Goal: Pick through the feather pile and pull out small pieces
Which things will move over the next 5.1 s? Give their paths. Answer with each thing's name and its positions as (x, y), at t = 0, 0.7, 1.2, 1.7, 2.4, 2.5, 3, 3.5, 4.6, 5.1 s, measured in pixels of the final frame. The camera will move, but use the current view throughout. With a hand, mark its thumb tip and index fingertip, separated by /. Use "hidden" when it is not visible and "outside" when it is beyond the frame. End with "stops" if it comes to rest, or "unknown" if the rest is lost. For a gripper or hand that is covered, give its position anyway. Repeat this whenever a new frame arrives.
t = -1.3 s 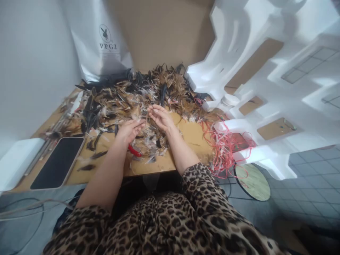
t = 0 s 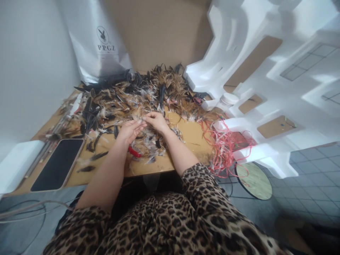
small bunch of brown and white feathers: (138, 114) (139, 115) (136, 113) (137, 114) (138, 115) (138, 115) (130, 112) (128, 112) (135, 115) (135, 113)
small white-tipped feather: hidden hidden (151, 123) (149, 119) (142, 117) hidden hidden hidden hidden hidden
left hand: (142, 122)/(142, 121) (144, 123)/(144, 123) (140, 120)/(139, 121) (141, 121)/(141, 123) (143, 122)/(144, 122) (144, 122)/(144, 122) (137, 118)/(137, 120) (134, 118)/(133, 118) (139, 122)/(138, 121) (142, 120)/(143, 121)
right hand: (143, 118)/(144, 119) (143, 117)/(144, 119) (153, 128)/(155, 129) (151, 118)/(152, 119) (144, 119)/(145, 119) (144, 119)/(144, 119) (159, 116)/(159, 118) (152, 124)/(152, 125) (145, 120)/(144, 119) (143, 116)/(143, 120)

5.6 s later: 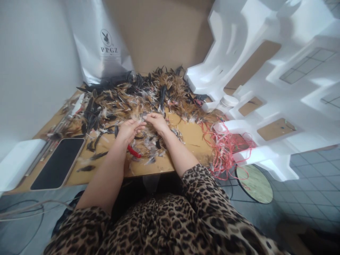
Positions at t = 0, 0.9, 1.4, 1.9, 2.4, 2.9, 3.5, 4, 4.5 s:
small bunch of brown and white feathers: (137, 113) (140, 116) (123, 110) (122, 110) (121, 110) (122, 111) (134, 114) (133, 113) (125, 111)
left hand: (142, 122)/(142, 122) (145, 124)/(145, 124) (132, 116)/(132, 117) (130, 115)/(131, 117) (129, 115)/(129, 116) (130, 115)/(130, 117) (140, 121)/(141, 121) (140, 120)/(139, 121) (134, 117)/(134, 119)
right hand: (144, 117)/(145, 118) (143, 120)/(145, 120) (153, 126)/(152, 126) (152, 125)/(151, 127) (145, 119)/(143, 119) (144, 118)/(144, 119) (142, 118)/(142, 117) (144, 116)/(143, 115) (150, 120)/(150, 120)

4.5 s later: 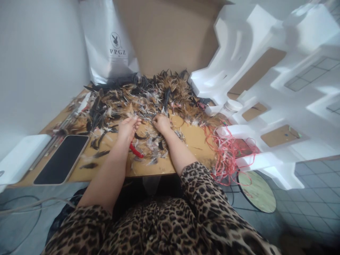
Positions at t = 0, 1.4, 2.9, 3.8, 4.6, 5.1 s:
small bunch of brown and white feathers: (130, 111) (132, 111) (140, 115) (134, 111) (137, 113) (140, 115)
small brown and white feather: hidden hidden hidden (160, 106) (151, 113) (144, 114)
left hand: (138, 117)/(138, 119) (139, 118)/(139, 120) (145, 123)/(144, 124) (141, 120)/(141, 120) (143, 121)/(143, 122) (144, 122)/(145, 122)
right hand: (154, 121)/(154, 121) (160, 118)/(160, 118) (146, 120)/(147, 120) (161, 110)/(161, 113) (153, 115)/(153, 116) (146, 118)/(146, 119)

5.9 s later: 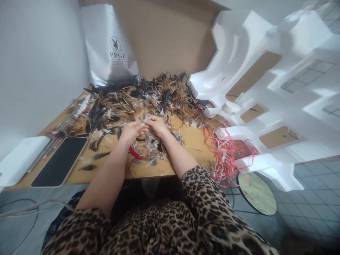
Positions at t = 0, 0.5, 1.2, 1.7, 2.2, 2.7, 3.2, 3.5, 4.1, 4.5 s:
small bunch of brown and white feathers: (141, 115) (134, 112) (113, 110) (116, 111) (122, 112) (120, 109) (127, 108) (129, 109) (133, 111) (137, 112)
left hand: (145, 125)/(146, 124) (141, 121)/(142, 121) (119, 114)/(120, 114) (123, 115)/(124, 115) (129, 116)/(129, 117) (125, 114)/(126, 115) (135, 116)/(135, 116) (136, 117)/(137, 116) (140, 119)/(140, 118) (144, 121)/(144, 120)
right hand: (144, 121)/(145, 121) (151, 115)/(151, 116) (153, 109)/(156, 106) (138, 119)/(138, 111) (149, 120)/(149, 119) (161, 109)/(160, 109) (159, 111)/(159, 113) (157, 119)/(157, 119) (158, 123)/(158, 124) (157, 120)/(157, 120)

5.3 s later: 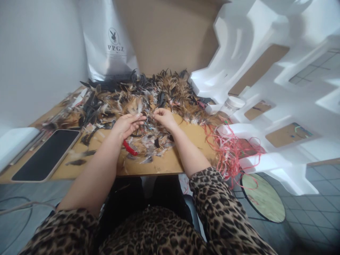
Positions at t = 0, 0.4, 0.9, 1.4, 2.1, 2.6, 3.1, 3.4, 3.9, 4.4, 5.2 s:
small bunch of brown and white feathers: (135, 107) (139, 109) (135, 106) (139, 108) (142, 110) (143, 110) (126, 101) (128, 102) (131, 104) (140, 109) (141, 107)
small tan feather: (151, 112) (150, 111) (148, 106) (144, 109) hidden hidden hidden hidden hidden hidden hidden
left hand: (141, 116)/(143, 116) (143, 119)/(144, 118) (141, 115)/(141, 114) (143, 118)/(143, 117) (146, 120)/(147, 121) (148, 120)/(148, 121) (134, 110)/(135, 111) (136, 111)/(137, 111) (138, 113)/(139, 113) (144, 119)/(145, 118) (146, 119)/(146, 121)
right hand: (152, 116)/(153, 116) (152, 117)/(152, 116) (151, 112)/(150, 110) (146, 115)/(146, 116) (146, 114)/(148, 116) (146, 115)/(148, 116) (153, 113)/(153, 114) (155, 121)/(153, 121) (154, 121)/(154, 122) (148, 114)/(150, 116) (147, 113)/(150, 117)

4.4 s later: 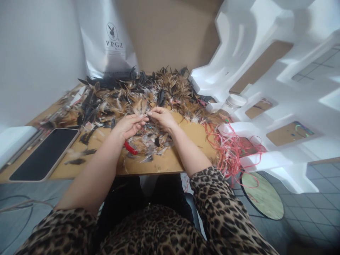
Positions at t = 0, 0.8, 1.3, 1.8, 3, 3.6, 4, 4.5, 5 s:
small bunch of brown and white feathers: (140, 107) (141, 106) (140, 106) (136, 104) (142, 108) (142, 109) (131, 102) (133, 103) (137, 106)
left hand: (144, 117)/(145, 116) (146, 117)/(146, 120) (145, 117)/(146, 119) (142, 114)/(143, 115) (146, 119)/(146, 120) (147, 120)/(147, 122) (138, 111)/(140, 113) (140, 113)/(141, 114) (144, 117)/(144, 117)
right hand: (148, 112)/(150, 115) (147, 112)/(150, 115) (149, 112)/(149, 113) (154, 127)/(154, 126) (146, 116)/(150, 116) (147, 115)/(150, 117) (158, 114)/(157, 115) (153, 126)/(151, 123) (157, 120)/(155, 119)

